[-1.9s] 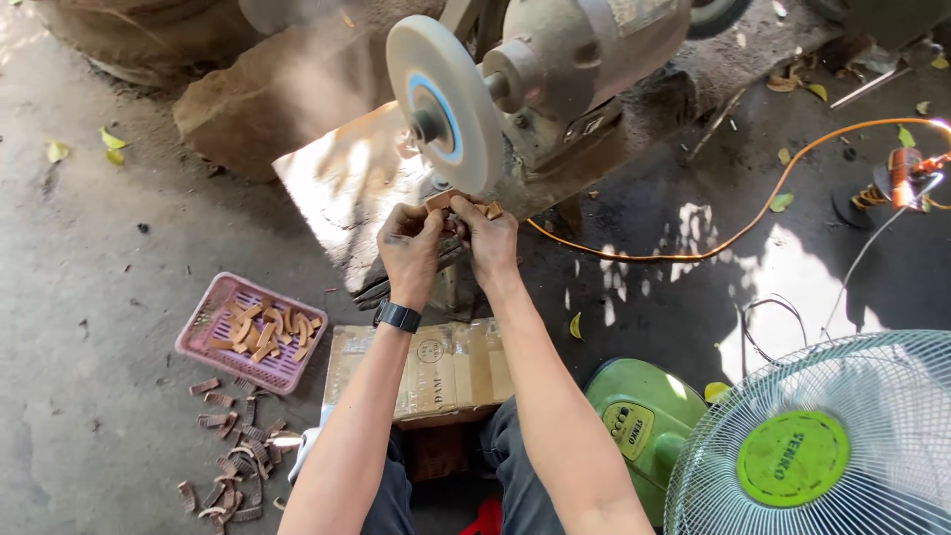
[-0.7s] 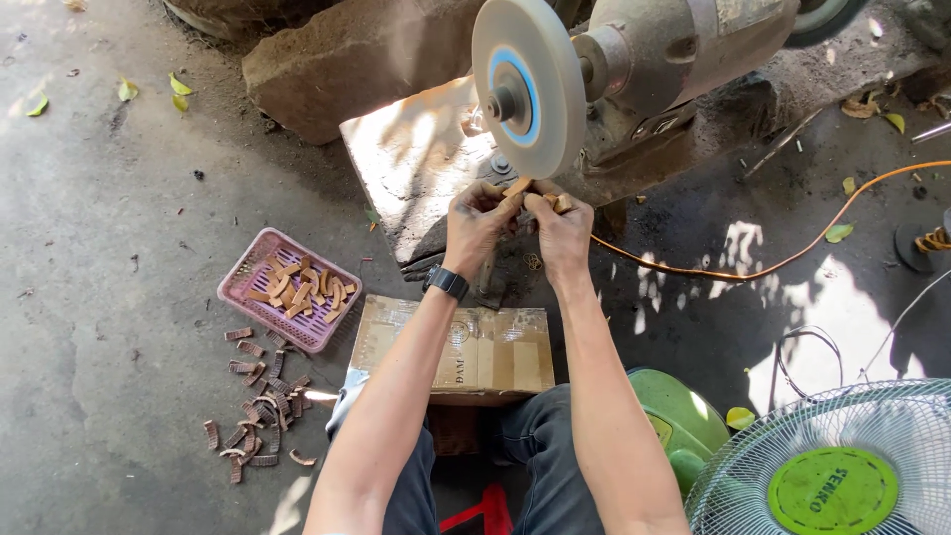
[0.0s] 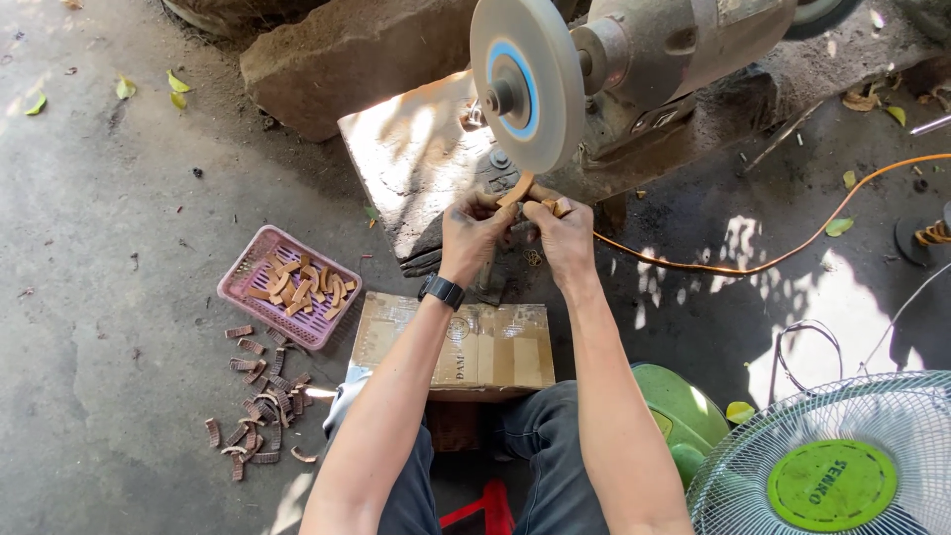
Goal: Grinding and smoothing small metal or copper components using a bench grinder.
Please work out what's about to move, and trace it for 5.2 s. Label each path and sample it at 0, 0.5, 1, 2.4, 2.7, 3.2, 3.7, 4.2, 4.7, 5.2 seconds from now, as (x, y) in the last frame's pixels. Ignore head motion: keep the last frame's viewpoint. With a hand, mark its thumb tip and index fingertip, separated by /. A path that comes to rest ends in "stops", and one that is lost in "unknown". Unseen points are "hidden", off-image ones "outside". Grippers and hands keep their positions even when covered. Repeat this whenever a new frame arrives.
light tan curved piece: (517, 189) (516, 214) hidden hidden hidden hidden hidden hidden hidden hidden
small bunch of tan curved pieces: (557, 207) (555, 231) (456, 256) hidden hidden hidden hidden hidden hidden hidden
handful of dark ribbed pieces: (269, 406) (269, 406) (269, 406) (269, 406) (269, 406) (257, 360) (260, 368) (195, 407) (41, 482) (117, 497)
left hand: (513, 206)/(504, 207) (509, 233)/(499, 233) (428, 269)/(426, 272) (307, 425)/(305, 437) (318, 409)/(314, 409) (314, 352)/(305, 344) (299, 369)/(295, 357) (212, 405)/(207, 396) (98, 434)/(111, 416) (165, 442)/(164, 411)
right hand: (527, 204)/(524, 186) (524, 224)/(521, 212) (438, 267)/(442, 274) (149, 381)/(148, 359) (205, 362)/(207, 338) (180, 340)/(179, 317) (181, 332)/(184, 308) (202, 325)/(204, 300) (128, 444)/(85, 409) (166, 429)/(159, 404)

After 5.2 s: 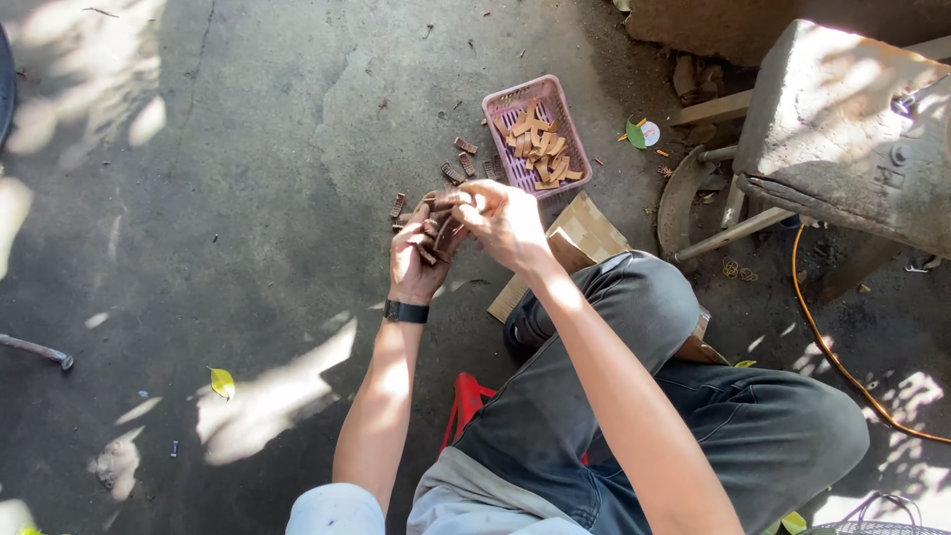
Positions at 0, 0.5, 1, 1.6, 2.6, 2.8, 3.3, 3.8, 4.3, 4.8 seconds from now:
handful of dark ribbed pieces: (437, 227) (425, 227) (411, 209) (428, 217) (438, 216) (435, 219) (435, 214) (444, 190) (419, 219) (565, 197)
left hand: (422, 216)/(433, 194) (414, 213)/(424, 208) (420, 213)/(429, 202) (425, 207)/(448, 213) (439, 213)/(442, 203) (416, 214)/(422, 207) (411, 211)/(423, 203) (437, 210)/(441, 197) (407, 233)/(415, 227) (515, 199)/(530, 180)
right hand: (459, 208)/(461, 187) (444, 236)/(448, 215) (454, 195)/(466, 205) (461, 194)/(470, 186) (462, 185)/(469, 187) (450, 206)/(464, 202) (460, 200)/(467, 192) (452, 212)/(457, 208) (469, 189)/(486, 166) (523, 177)/(523, 169)

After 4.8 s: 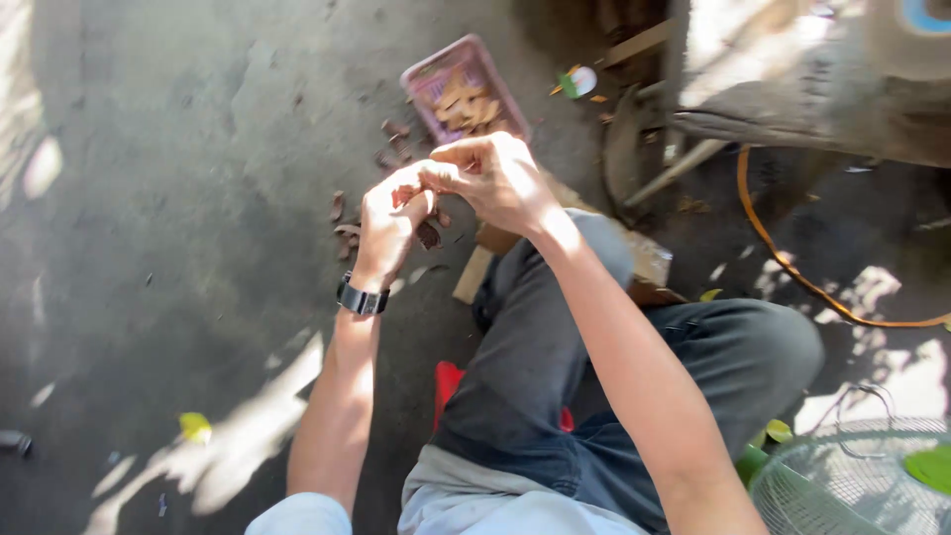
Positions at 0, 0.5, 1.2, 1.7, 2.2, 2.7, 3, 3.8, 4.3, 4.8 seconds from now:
handful of dark ribbed pieces: (422, 218) (658, 181) (712, 128) (716, 121) (709, 123) (708, 129) (716, 126) (698, 133) (700, 144) (710, 131)
dark ribbed curved piece: hidden (724, 171) (756, 131) (747, 130) (739, 124) (748, 137) (753, 136) (739, 139) (740, 142) (751, 140)
left hand: (431, 194)/(442, 170) (696, 139)/(677, 153) (743, 134)/(737, 130) (741, 127)/(737, 124) (735, 131)/(733, 123) (741, 143)/(725, 141) (751, 140)/(730, 138) (732, 148)/(713, 145) (728, 165)/(718, 141) (743, 137)/(736, 138)
right hand: (428, 172)/(430, 162) (760, 176)/(750, 170) (773, 144)/(771, 134) (770, 135)/(766, 131) (755, 132)/(757, 119) (762, 144)/(761, 127) (763, 144)/(761, 127) (749, 152)/(755, 131) (742, 148)/(736, 141) (757, 157)/(754, 150)

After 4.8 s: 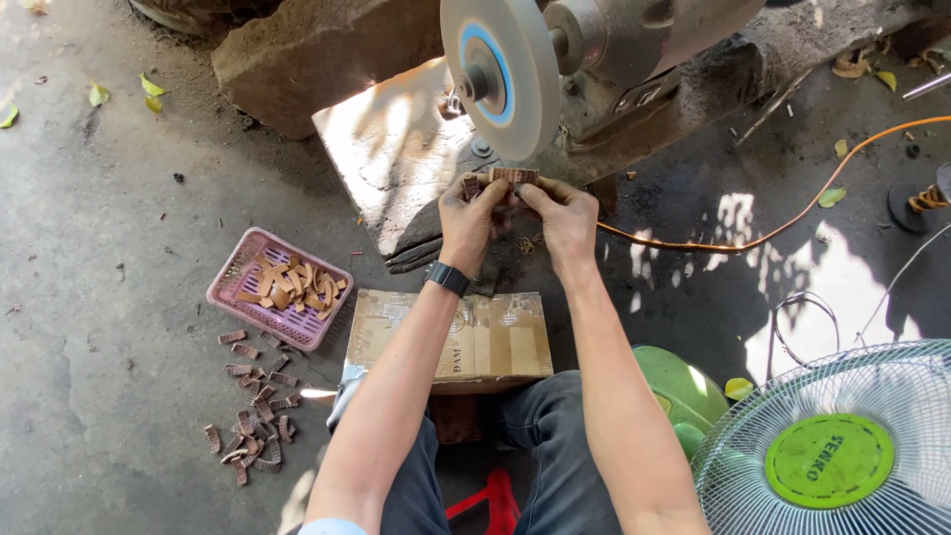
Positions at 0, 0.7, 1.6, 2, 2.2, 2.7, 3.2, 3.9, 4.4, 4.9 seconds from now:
handful of dark ribbed pieces: (473, 187) (446, 204) (479, 189) (477, 222) (484, 228) hidden hidden hidden hidden hidden
dark ribbed curved piece: (513, 175) (478, 187) (516, 177) (535, 223) hidden hidden hidden hidden hidden hidden
left hand: (502, 179)/(500, 180) (474, 197)/(462, 188) (511, 183)/(502, 187) (494, 237)/(500, 206) (504, 247)/(510, 214) (498, 195)/(497, 189) (509, 178)/(513, 185) (491, 201)/(480, 193) (501, 193)/(490, 199) (504, 185)/(496, 191)
right hand: (526, 187)/(524, 178) (494, 185)/(489, 179) (526, 181)/(519, 159) (526, 194)/(531, 198) (495, 230)/(492, 223) (524, 184)/(525, 184) (538, 169)/(540, 171) (514, 179)/(509, 180) (520, 189)/(510, 181) (519, 183)/(511, 172)

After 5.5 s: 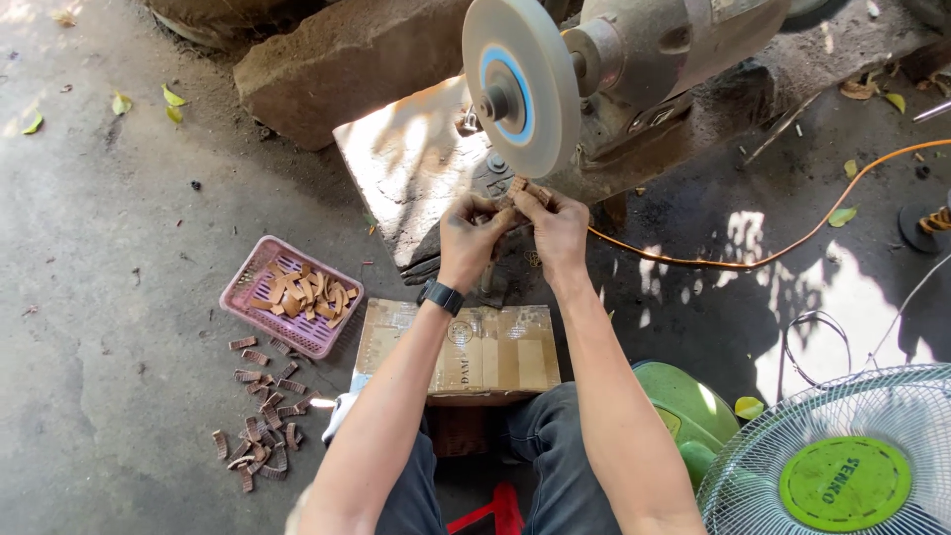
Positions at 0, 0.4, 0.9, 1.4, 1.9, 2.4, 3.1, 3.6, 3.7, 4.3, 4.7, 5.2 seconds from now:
dark ribbed curved piece: (513, 192) (500, 203) (510, 184) (495, 192) (501, 195) (504, 193) (540, 195) (567, 196) (560, 197) hidden hidden hidden
dark ribbed curved piece: hidden hidden hidden hidden hidden hidden (493, 213) (517, 194) (515, 190) (525, 184) (490, 195) (503, 192)
left hand: (510, 209)/(497, 212) (496, 204)/(495, 199) (501, 182)/(503, 186) (491, 203)/(481, 199) (502, 205)/(491, 206) (502, 205)/(492, 206) (479, 204)/(492, 202) (488, 200)/(485, 189) (508, 205)/(501, 198) (511, 184)/(514, 188) (490, 204)/(483, 207) (500, 199)/(496, 201)
right hand: (520, 193)/(518, 189) (513, 210)/(519, 195) (527, 178)/(526, 183) (515, 191)/(509, 187) (520, 196)/(513, 181) (519, 195)/(511, 183) (506, 213)/(509, 212) (531, 190)/(532, 190) (525, 187)/(527, 187) (537, 173)/(539, 165) (506, 191)/(506, 188) (514, 194)/(509, 182)

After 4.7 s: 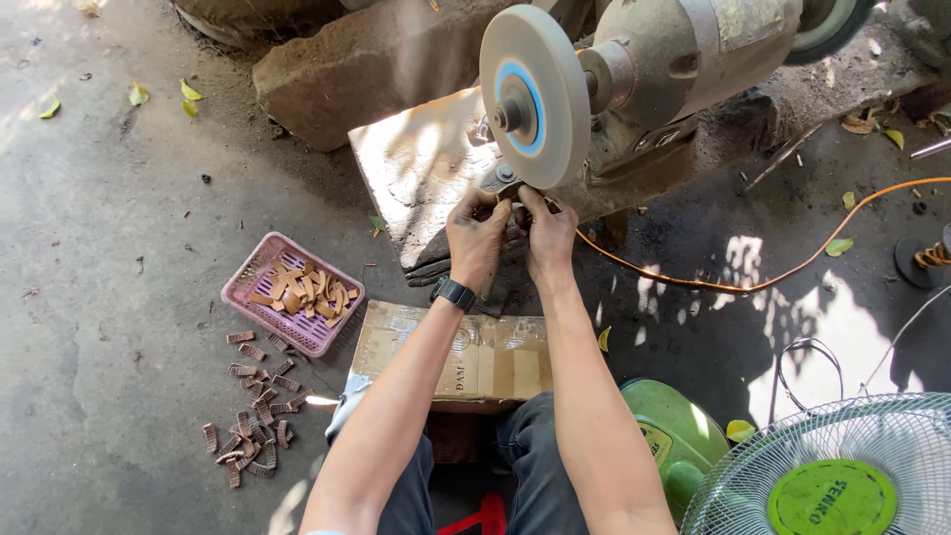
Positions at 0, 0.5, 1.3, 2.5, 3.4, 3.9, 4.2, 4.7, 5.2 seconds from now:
dark ribbed curved piece: (508, 192) (522, 189) (525, 183) (538, 179) (511, 187) (527, 183) (526, 187) (578, 198) (582, 194)
dark ribbed curved piece: hidden hidden hidden hidden hidden hidden hidden (508, 243) (542, 188)
left hand: (508, 201)/(500, 204) (518, 196)/(514, 198) (522, 193)/(513, 200) (526, 184)/(525, 185) (510, 199)/(499, 192) (530, 193)/(517, 197) (531, 189)/(519, 194) (495, 186)/(521, 206) (533, 210)/(525, 201)
right hand: (525, 188)/(524, 185) (534, 192)/(528, 179) (535, 192)/(533, 174) (547, 192)/(553, 185) (530, 186)/(526, 182) (543, 188)/(538, 174) (541, 183)/(537, 167) (537, 192)/(548, 203) (549, 187)/(551, 184)

